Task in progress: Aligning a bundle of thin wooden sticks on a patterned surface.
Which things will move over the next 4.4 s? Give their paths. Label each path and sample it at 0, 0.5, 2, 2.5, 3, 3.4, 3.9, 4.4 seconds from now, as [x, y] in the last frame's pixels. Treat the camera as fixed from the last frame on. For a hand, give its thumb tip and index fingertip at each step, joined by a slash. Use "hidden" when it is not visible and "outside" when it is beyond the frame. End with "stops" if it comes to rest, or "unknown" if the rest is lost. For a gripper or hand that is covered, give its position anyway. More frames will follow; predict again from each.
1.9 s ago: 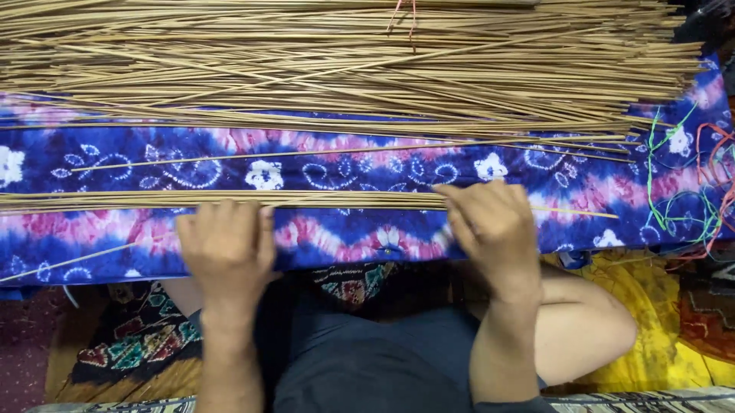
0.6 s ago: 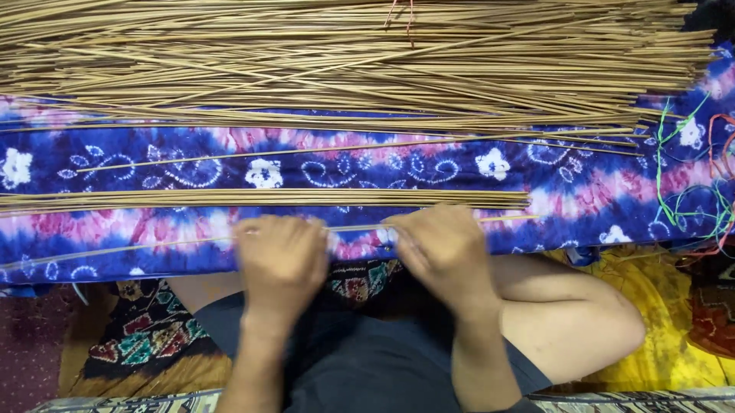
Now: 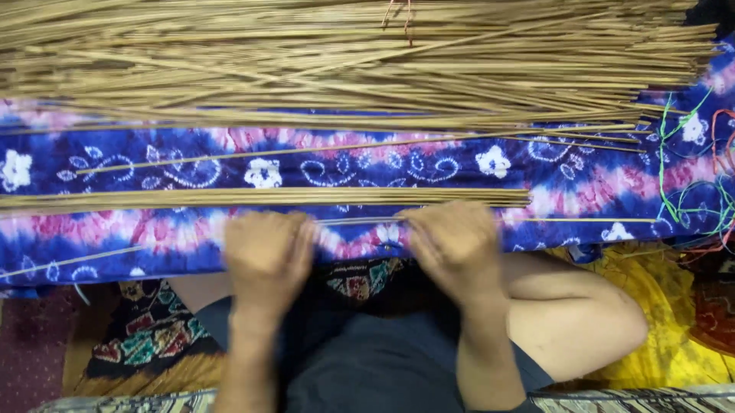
thin wooden stick: [333, 221] [344, 205] [424, 234] [293, 230] [297, 214] [288, 222] [333, 209] [274, 230]
left hand: [307, 223]/[305, 221] [258, 212]/[260, 219] [330, 235]/[329, 236] [302, 228]/[298, 232] [250, 216]/[244, 218] [282, 223]/[282, 220] [267, 219]/[266, 217] [319, 227]/[317, 229]
right hand: [410, 226]/[406, 219] [456, 216]/[451, 215] [382, 235]/[381, 236] [414, 222]/[411, 224] [455, 215]/[452, 215] [439, 218]/[431, 213] [453, 209]/[450, 207] [419, 221]/[418, 221]

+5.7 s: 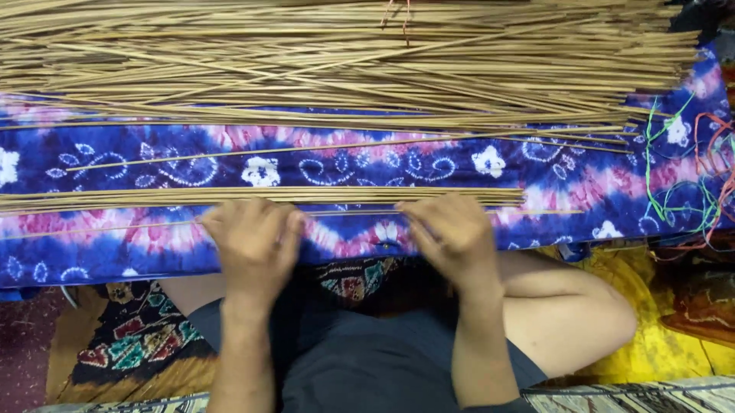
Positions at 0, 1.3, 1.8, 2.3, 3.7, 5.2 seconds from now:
thin wooden stick: [345, 145] [346, 139] [328, 153] [291, 229] [293, 223] [296, 247]
left hand: [301, 210]/[296, 217] [296, 151]/[295, 137] [278, 159]/[270, 159] [339, 234]/[345, 228] [267, 220]/[255, 231] [314, 245]/[316, 243]
right hand: [411, 217]/[402, 210] [463, 181]/[458, 171] [457, 175]/[461, 147] [388, 236]/[377, 226] [465, 229]/[455, 229] [418, 248]/[412, 244]

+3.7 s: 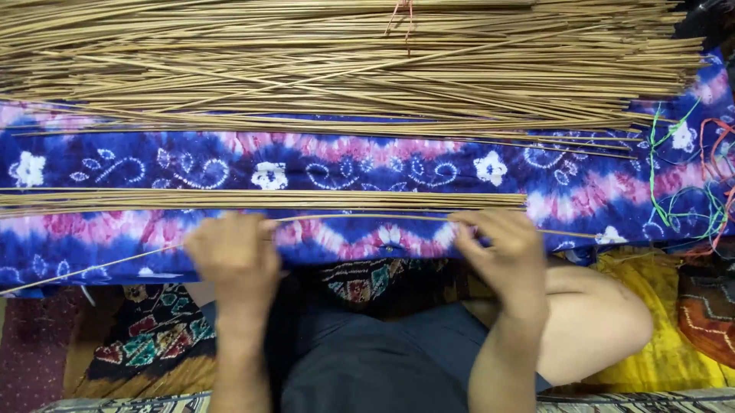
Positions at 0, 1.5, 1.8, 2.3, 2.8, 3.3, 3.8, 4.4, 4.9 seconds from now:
bundle of thin wooden sticks: [266, 200] [266, 200] [266, 200] [266, 200] [266, 200] [277, 203] [284, 202] [275, 206] [265, 201]
thin wooden stick: [299, 218] [300, 243] [353, 247] [290, 245] [295, 218] [281, 198] hidden hidden hidden
left hand: [274, 217]/[262, 228] [319, 241]/[320, 239] [315, 247]/[314, 246] [333, 239]/[332, 238] [262, 224]/[256, 223] [251, 219]/[250, 216] [267, 201]/[264, 193] [303, 210]/[286, 201] [297, 202]/[286, 185]
right hand: [464, 225]/[454, 226] [418, 244]/[412, 240] [422, 247]/[413, 241] [415, 239]/[409, 236] [471, 224]/[467, 221] [465, 208]/[463, 204] [484, 198]/[476, 198] [460, 217]/[461, 204] [474, 201]/[468, 190]

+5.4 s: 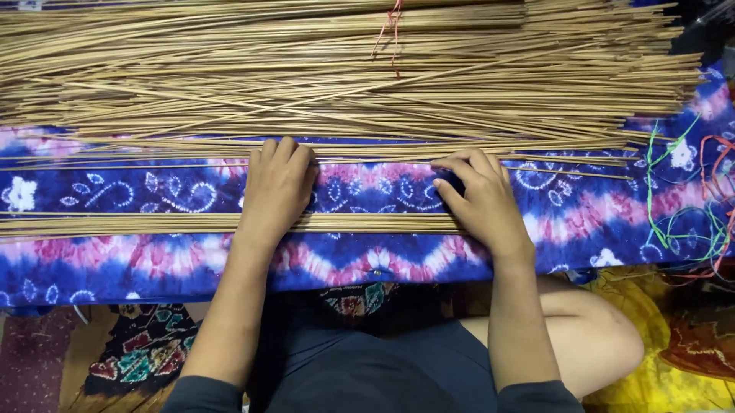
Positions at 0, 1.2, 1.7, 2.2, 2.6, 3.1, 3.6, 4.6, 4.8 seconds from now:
thin wooden stick: [322, 162] [263, 213] hidden hidden hidden hidden hidden hidden hidden
thin wooden stick: [350, 159] [350, 159] [350, 159] [350, 159] [350, 159] [329, 176] [308, 200] hidden hidden
left hand: [314, 171]/[310, 164] [290, 216]/[284, 220] [288, 222]/[283, 220] [298, 234]/[290, 216] [298, 220]/[288, 201] [316, 186]/[315, 172] [239, 205]/[235, 207] [298, 236]/[287, 209] [301, 227]/[287, 212]
right hand: [436, 187]/[433, 167] [459, 219]/[452, 214] [455, 223]/[450, 216] [504, 222]/[493, 191] [480, 217]/[469, 203] [457, 189]/[453, 186] [478, 203]/[476, 205] [451, 236]/[456, 211] [454, 232]/[457, 215]

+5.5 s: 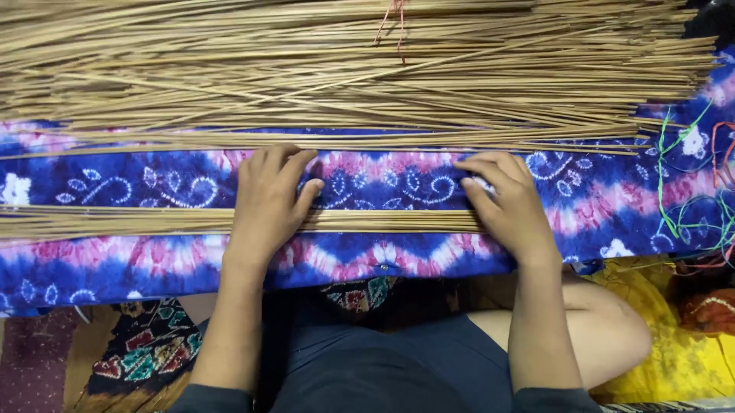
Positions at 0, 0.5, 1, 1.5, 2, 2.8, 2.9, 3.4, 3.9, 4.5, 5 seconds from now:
thin wooden stick: hidden [299, 150] [286, 155] [279, 170] [264, 212] hidden hidden hidden hidden hidden hidden
thin wooden stick: hidden hidden hidden hidden [339, 149] [339, 149] [339, 149] [339, 149] [339, 149] [338, 151] [332, 166]
left hand: [323, 183]/[316, 156] [321, 184]/[311, 153] [318, 185]/[309, 158] [291, 170]/[288, 171] [261, 208]/[256, 209] [288, 226]/[279, 211] [290, 228]/[278, 212] [412, 229]/[408, 228] [331, 203]/[330, 190] [318, 178]/[313, 153] [310, 168]/[298, 167]
right hand: [464, 182]/[456, 171] [453, 179]/[447, 159] [456, 176]/[454, 169] [449, 174]/[451, 165] [473, 211]/[469, 208] [467, 227]/[469, 213] [467, 227]/[469, 213] [467, 228]/[468, 214] [482, 218]/[481, 208] [437, 182]/[435, 159] [442, 182]/[439, 156]

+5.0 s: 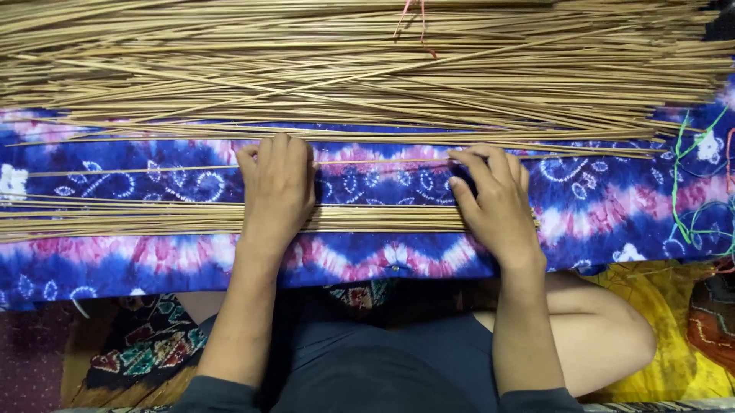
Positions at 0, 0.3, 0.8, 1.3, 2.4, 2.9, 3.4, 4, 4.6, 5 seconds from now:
thin wooden stick: [339, 163] [328, 172] [267, 200] hidden hidden hidden hidden hidden hidden hidden
thin wooden stick: hidden hidden hidden hidden hidden hidden hidden [338, 151] [335, 166] [341, 171]
left hand: [317, 165]/[305, 163] [250, 176]/[242, 177] [281, 207]/[275, 208] [295, 230]/[285, 202] [308, 228]/[296, 207] [329, 225]/[316, 209] [318, 224]/[315, 209] [312, 178]/[310, 156] [292, 166]/[283, 163] [296, 175]/[287, 166]
right hand: [451, 183]/[449, 157] [488, 172]/[486, 170] [455, 212]/[450, 207] [465, 230]/[467, 208] [544, 206]/[522, 177] [480, 226]/[484, 190] [487, 219]/[470, 202] [459, 184]/[457, 151] [469, 176]/[467, 169] [458, 180]/[464, 175]

